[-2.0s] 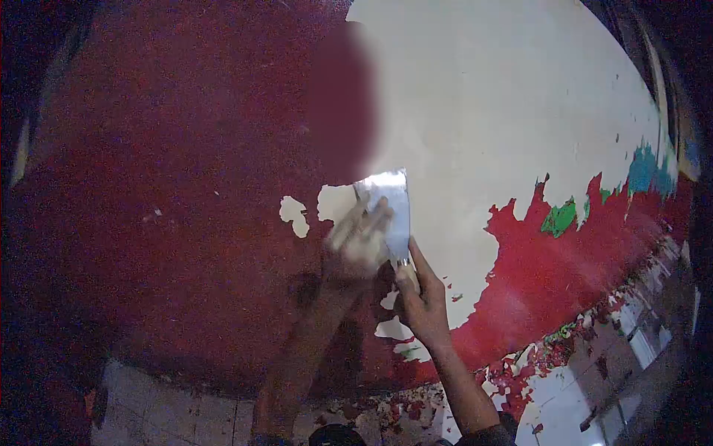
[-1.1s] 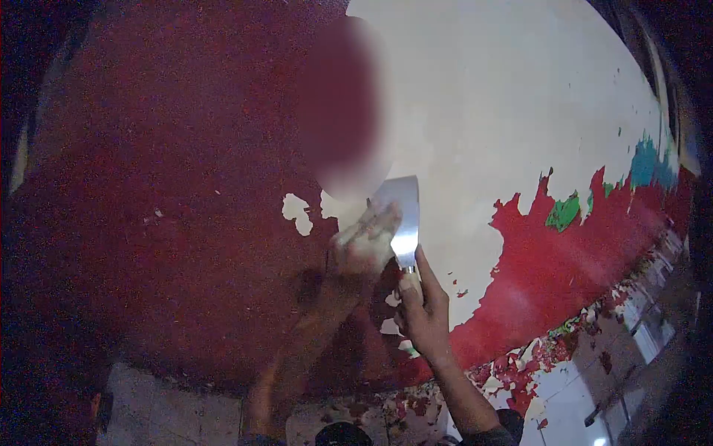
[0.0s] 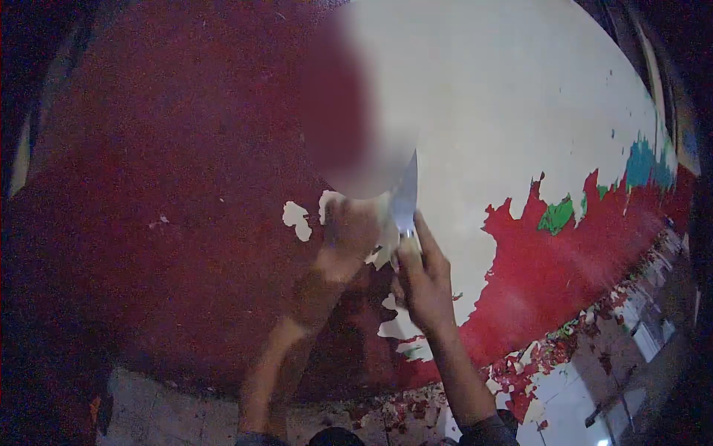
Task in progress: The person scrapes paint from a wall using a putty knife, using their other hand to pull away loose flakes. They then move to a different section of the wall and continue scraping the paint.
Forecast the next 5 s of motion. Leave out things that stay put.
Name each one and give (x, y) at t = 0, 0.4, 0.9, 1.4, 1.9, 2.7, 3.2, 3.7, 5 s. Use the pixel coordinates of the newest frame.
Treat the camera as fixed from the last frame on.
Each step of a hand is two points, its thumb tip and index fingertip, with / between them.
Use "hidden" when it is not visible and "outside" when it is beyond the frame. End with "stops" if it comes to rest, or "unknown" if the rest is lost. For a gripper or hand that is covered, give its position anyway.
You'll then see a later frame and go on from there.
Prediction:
metal putty knife: (404, 210) (415, 267) (464, 319) (322, 241) (378, 227) (400, 217) (351, 264) (362, 243) (345, 273)
left hand: (380, 212)/(389, 191) (391, 267)/(398, 249) (399, 331)/(408, 320) (243, 240)/(220, 220) (249, 242)/(232, 220) (251, 246)/(239, 223) (249, 246)/(239, 223) (253, 249)/(244, 226) (254, 250)/(242, 224)
right hand: (403, 252)/(414, 223) (426, 308)/(436, 274) (472, 355)/(477, 333) (378, 263)/(370, 239) (410, 251)/(407, 224) (429, 247)/(422, 225) (405, 259)/(395, 247) (381, 278)/(386, 257) (344, 315)/(360, 287)

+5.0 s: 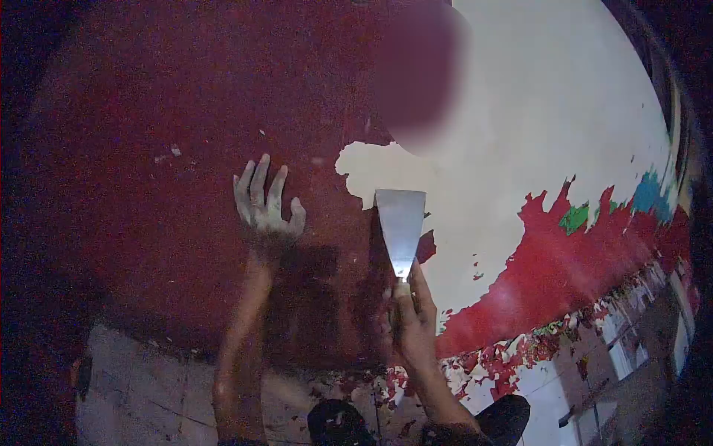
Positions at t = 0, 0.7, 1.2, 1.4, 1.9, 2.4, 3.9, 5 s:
metal putty knife: (401, 236) (400, 184) (415, 215) (425, 189) (433, 193) (444, 188) (452, 194) (490, 223)
left hand: (290, 198)/(283, 165) (291, 196)/(284, 165) (292, 198)/(283, 167) (293, 197)/(284, 168) (292, 197)/(285, 167) (294, 196)/(285, 166) (390, 172)/(383, 134) (394, 214)/(389, 187)
right hand: (399, 283)/(413, 253) (403, 235)/(414, 206) (420, 254)/(430, 228) (430, 243)/(436, 217) (442, 248)/(447, 224) (451, 240)/(456, 215) (457, 244)/(465, 219) (531, 250)/(526, 230)

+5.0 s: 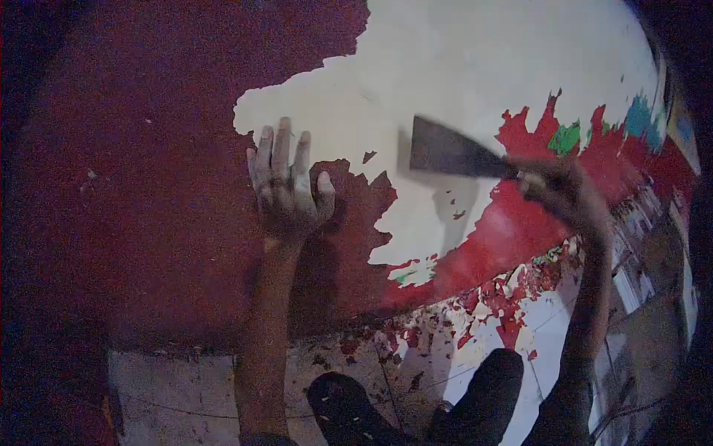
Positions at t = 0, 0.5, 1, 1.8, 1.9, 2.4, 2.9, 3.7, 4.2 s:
metal putty knife: (459, 154) (420, 136) (430, 154) (416, 170) (414, 167) (409, 175) (415, 87) outside hidden
left hand: (324, 165)/(311, 133) (323, 170)/(315, 133) (327, 169)/(315, 130) (317, 169)/(318, 133) (317, 169)/(315, 135) (312, 171)/(320, 136) (333, 167)/(318, 134) (339, 138)/(305, 114) unknown
right hand: (519, 184)/(508, 159) (482, 166)/(467, 143) (471, 193)/(462, 168) (459, 199)/(456, 182) (459, 195)/(454, 182) (458, 200)/(448, 186) (441, 142)/(432, 121) outside unknown

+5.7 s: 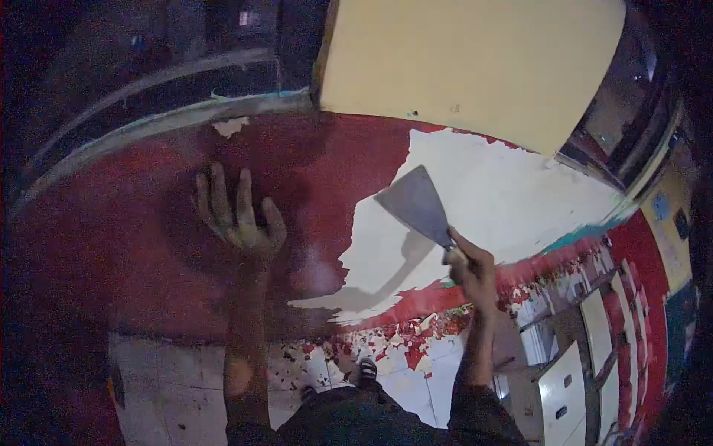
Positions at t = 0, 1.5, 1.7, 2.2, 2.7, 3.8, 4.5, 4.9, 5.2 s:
metal putty knife: (421, 210) (434, 220) (428, 215) (417, 206) (389, 213) (374, 230) (395, 244) (377, 245) (369, 250)
left hand: (264, 196)/(243, 168) (420, 220)/(428, 229) (421, 220)/(426, 233) (403, 213)/(412, 217) (381, 221)/(387, 212) (383, 236)/(388, 237) (390, 248)/(402, 248) (379, 252)/(390, 253) (368, 257)/(377, 259)
right hand: (452, 255)/(452, 229) (465, 268)/(465, 239) (459, 262)/(460, 232) (456, 257)/(448, 223) (433, 251)/(422, 224) (428, 267)/(425, 261) (435, 276)/(420, 256) (424, 279)/(410, 261) (413, 285)/(405, 274)

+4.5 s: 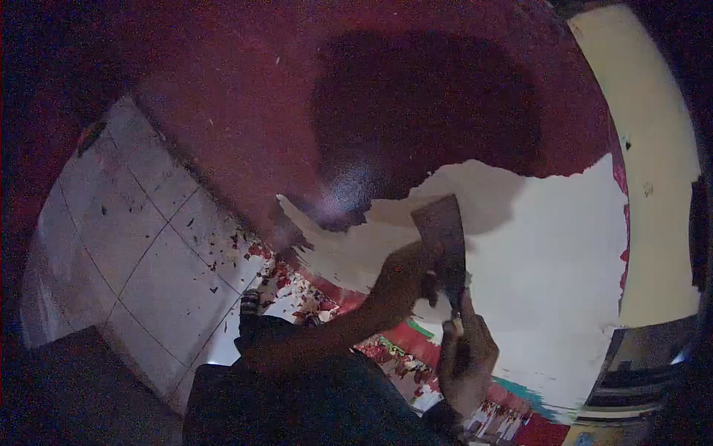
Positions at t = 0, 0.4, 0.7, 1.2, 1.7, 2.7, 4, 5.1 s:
metal putty knife: (446, 248) (426, 231) (412, 227) (418, 256) (380, 226) (407, 239) (383, 230) (427, 205)
left hand: (438, 247)/(443, 259) (422, 239)/(426, 251) (405, 232)/(407, 244) (406, 259)/(413, 266) (386, 247)/(390, 249) (390, 233)/(394, 244) (390, 246)/(393, 255) (419, 213)/(410, 217)
right hand: (448, 320)/(458, 286) (431, 311)/(439, 279) (415, 304)/(419, 285) (417, 313)/(431, 278) (389, 286)/(394, 254) (395, 290)/(408, 264) (397, 293)/(401, 266) (415, 275)/(422, 250)

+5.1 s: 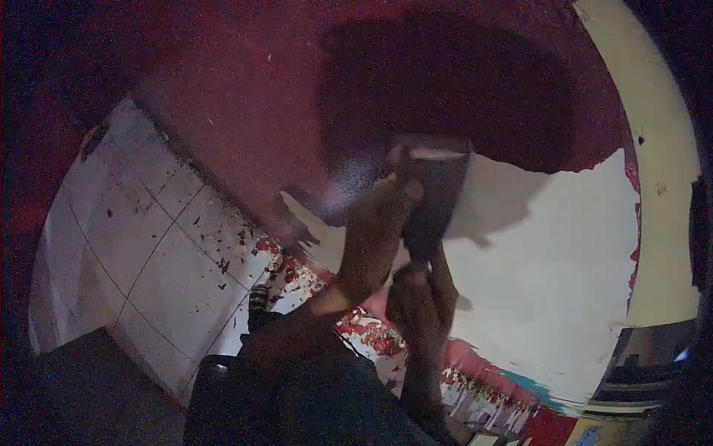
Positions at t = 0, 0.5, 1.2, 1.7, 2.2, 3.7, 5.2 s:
metal putty knife: (431, 201) (450, 226) (447, 195) (457, 230) (463, 200) (456, 206) (488, 221)
left hand: (422, 211)/(413, 214) (432, 223)/(422, 236) (432, 207)/(425, 223) (437, 219)/(430, 235) (455, 196)/(451, 213) (442, 195)/(440, 215) (484, 208)/(467, 220)
right hand: (419, 274)/(427, 247) (424, 291)/(428, 260) (430, 273)/(427, 250) (433, 290)/(430, 265) (431, 280)/(438, 243) (431, 280)/(434, 247) (418, 285)/(432, 258)

